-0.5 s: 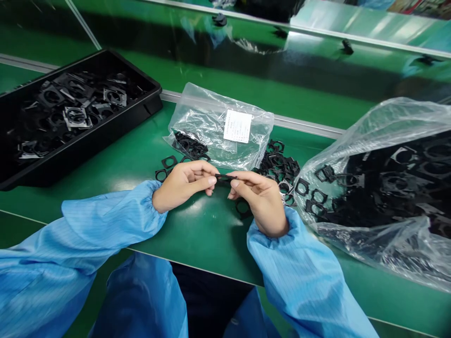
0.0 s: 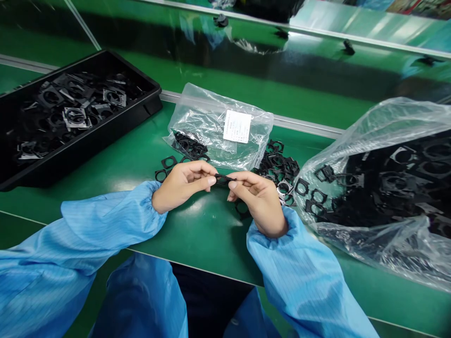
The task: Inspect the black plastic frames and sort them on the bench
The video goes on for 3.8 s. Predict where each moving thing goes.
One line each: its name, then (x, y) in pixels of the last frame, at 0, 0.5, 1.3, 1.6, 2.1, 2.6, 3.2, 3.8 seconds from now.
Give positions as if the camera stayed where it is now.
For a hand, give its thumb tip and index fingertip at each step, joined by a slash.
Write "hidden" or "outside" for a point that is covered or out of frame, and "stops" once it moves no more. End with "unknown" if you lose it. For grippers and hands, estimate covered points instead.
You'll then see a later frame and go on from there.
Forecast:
black plastic frame: (223, 179) (222, 181) (210, 188) hidden hidden hidden hidden hidden
black plastic frame: hidden hidden hidden (179, 179) (176, 173) (169, 170) (217, 172) (219, 181)
black plastic ring frame: (242, 209) (242, 209) (242, 209) (242, 209) (229, 199) (224, 197) (219, 191) (221, 187)
left hand: (222, 178)/(217, 177) (223, 179)/(221, 175) (208, 172)/(203, 172) (84, 50)/(62, 68) (175, 168)/(180, 160) (172, 165)/(171, 167) (214, 168)/(214, 169) (216, 180)/(216, 179)
right hand: (224, 178)/(223, 181) (220, 182)/(224, 181) (212, 191)/(213, 193) (243, 181)/(240, 187) (232, 193)/(234, 197) (222, 203)/(225, 201) (213, 194)/(221, 190) (221, 179)/(212, 188)

